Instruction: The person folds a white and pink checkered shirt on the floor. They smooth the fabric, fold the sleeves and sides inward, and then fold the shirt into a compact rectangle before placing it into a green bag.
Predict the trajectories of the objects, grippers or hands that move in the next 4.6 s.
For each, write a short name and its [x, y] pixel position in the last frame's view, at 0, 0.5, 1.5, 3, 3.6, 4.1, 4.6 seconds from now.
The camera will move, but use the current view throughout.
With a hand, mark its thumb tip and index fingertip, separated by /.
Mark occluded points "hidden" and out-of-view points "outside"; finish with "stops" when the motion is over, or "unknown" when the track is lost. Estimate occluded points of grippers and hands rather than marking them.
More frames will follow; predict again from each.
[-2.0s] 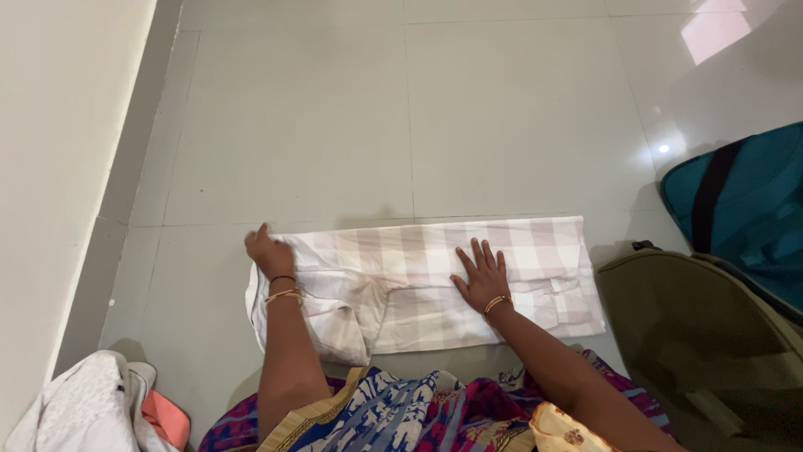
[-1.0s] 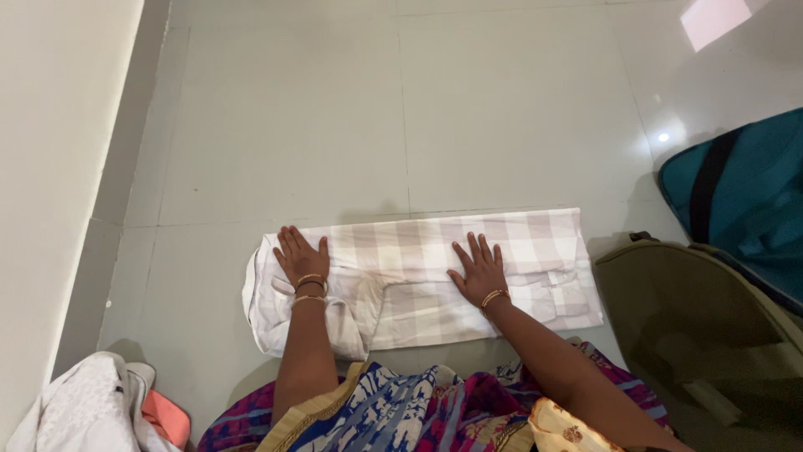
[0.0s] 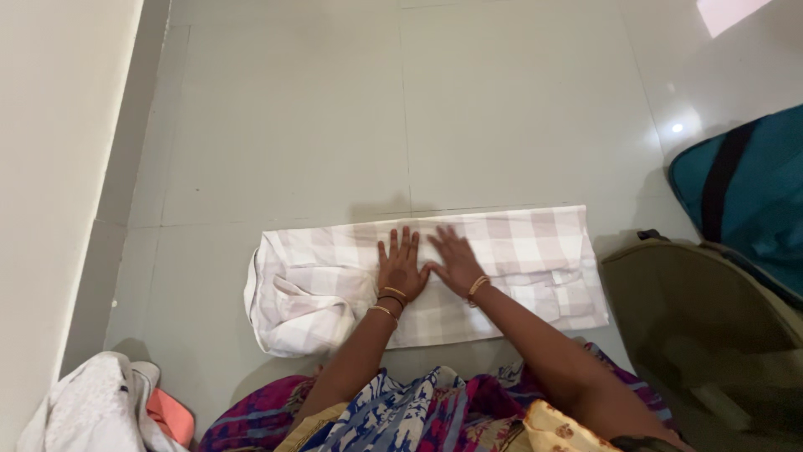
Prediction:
left hand: [429, 265]/[415, 232] [430, 263]/[416, 231] [429, 262]/[416, 230] [309, 272]/[297, 250] [323, 345]/[313, 321] [308, 320]/[303, 319] [395, 319]/[392, 305]
right hand: [429, 264]/[432, 235] [478, 243]/[483, 217] [444, 256]/[453, 225] [453, 266]/[451, 243] [460, 335]/[458, 313] [462, 336]/[463, 322] [460, 334]/[459, 324]

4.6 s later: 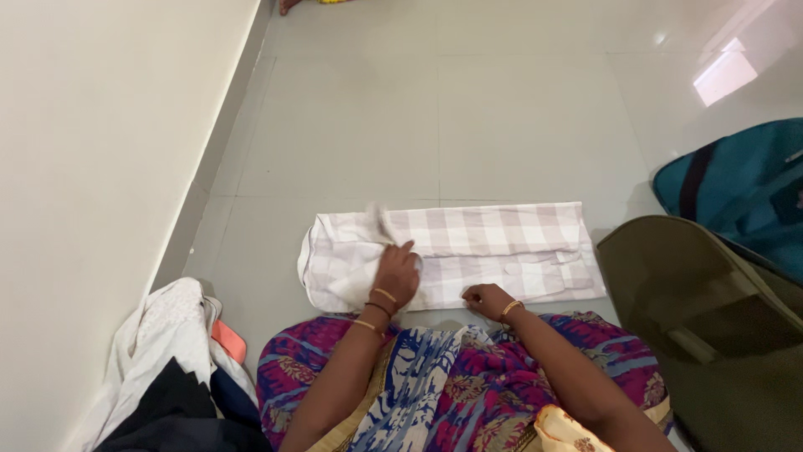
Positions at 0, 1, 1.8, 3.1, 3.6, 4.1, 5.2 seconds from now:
left hand: [414, 274]/[413, 264] [424, 292]/[433, 270] [382, 227]/[381, 222] [385, 257]/[371, 231] [386, 255]/[372, 230] [353, 238]/[338, 222] [385, 241]/[371, 220]
right hand: [467, 304]/[466, 298] [417, 266]/[417, 247] [540, 240]/[555, 219] [553, 231]/[556, 225] [492, 242]/[499, 220] stops

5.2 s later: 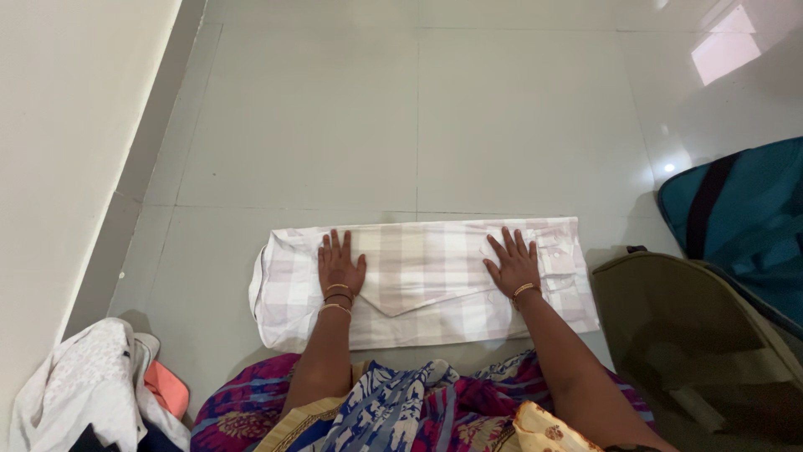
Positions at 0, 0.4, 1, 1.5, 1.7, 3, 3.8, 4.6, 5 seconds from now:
left hand: [362, 256]/[346, 231] [337, 249]/[317, 229] [415, 265]/[404, 239] [401, 267]/[390, 241] stops
right hand: [486, 260]/[490, 236] [485, 260]/[489, 237] [485, 262]/[490, 238] [480, 257]/[487, 233] [438, 265]/[444, 237] [429, 271]/[433, 241] [472, 240]/[485, 217] [522, 231]/[544, 214] [413, 270]/[419, 239]

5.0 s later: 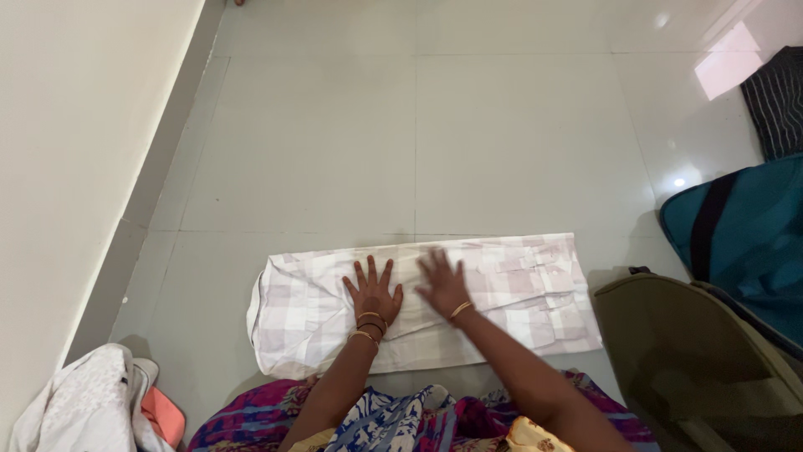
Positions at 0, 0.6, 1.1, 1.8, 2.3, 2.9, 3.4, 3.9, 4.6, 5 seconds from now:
left hand: [399, 286]/[390, 259] [400, 286]/[391, 260] [399, 284]/[390, 257] [388, 274]/[379, 249] [323, 266]/[302, 249] [341, 241]/[316, 227] [412, 289]/[401, 263] [403, 284]/[389, 260] stops
right hand: [416, 289]/[421, 259] [490, 262]/[503, 240] [458, 273]/[469, 247] [457, 271]/[468, 246] [457, 273]/[467, 247] [458, 270]/[469, 245] [458, 268]/[468, 243] [419, 275]/[428, 249] [483, 263]/[495, 241] [438, 272]/[450, 247]

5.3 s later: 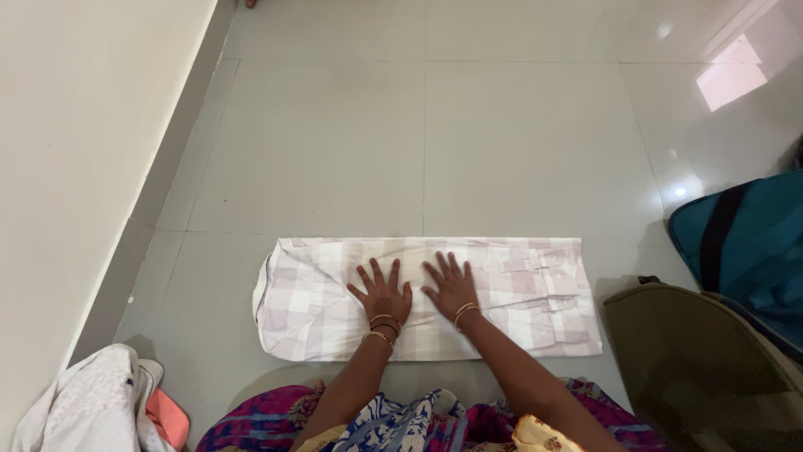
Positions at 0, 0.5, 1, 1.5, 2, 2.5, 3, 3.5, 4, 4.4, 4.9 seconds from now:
left hand: [406, 285]/[395, 260] [405, 284]/[394, 259] [406, 283]/[395, 257] [406, 283]/[395, 258] [405, 282]/[393, 256] [405, 281]/[394, 255] [376, 266]/[351, 245] [343, 252]/[322, 234] [433, 291]/[430, 267] [422, 290]/[413, 264] [421, 301]/[408, 276]
right hand: [421, 287]/[425, 263] [510, 264]/[525, 244] [417, 287]/[422, 260] [504, 264]/[518, 243] [532, 258]/[555, 240] [438, 283]/[445, 259] [439, 284]/[445, 260] [438, 286]/[443, 261] [438, 285]/[444, 261] [437, 290]/[445, 261] [484, 325]/[479, 288]

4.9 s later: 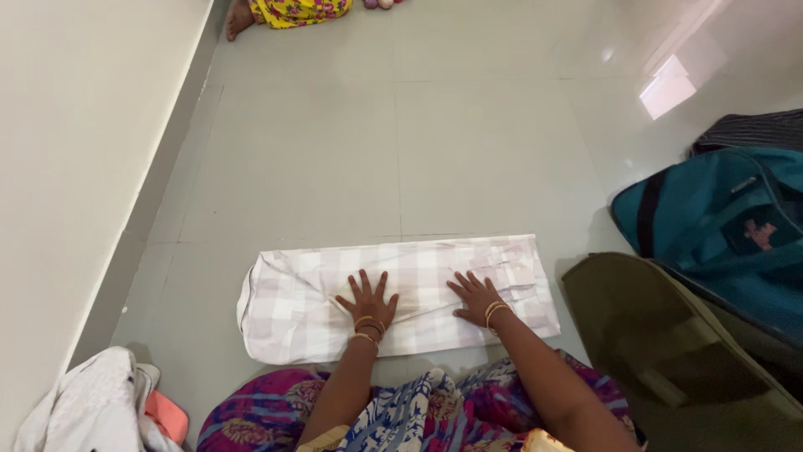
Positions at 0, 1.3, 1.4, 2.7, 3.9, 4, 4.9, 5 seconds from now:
white and pink checkered shirt: [399, 298] [403, 295] [403, 291] [369, 284] [345, 284] stops
left hand: [396, 297]/[384, 274] [394, 334]/[373, 298] [391, 334]/[373, 296] [428, 271]/[429, 260] [368, 272]/[375, 277] [367, 268]/[375, 273] [423, 306]/[404, 263] [423, 307]/[404, 263]
right hand: [454, 314]/[449, 282] [526, 282]/[555, 286] [524, 274]/[546, 285] [460, 270]/[466, 253] [440, 284]/[439, 263] [435, 296]/[429, 266] [429, 283]/[426, 271] [431, 268]/[421, 265]

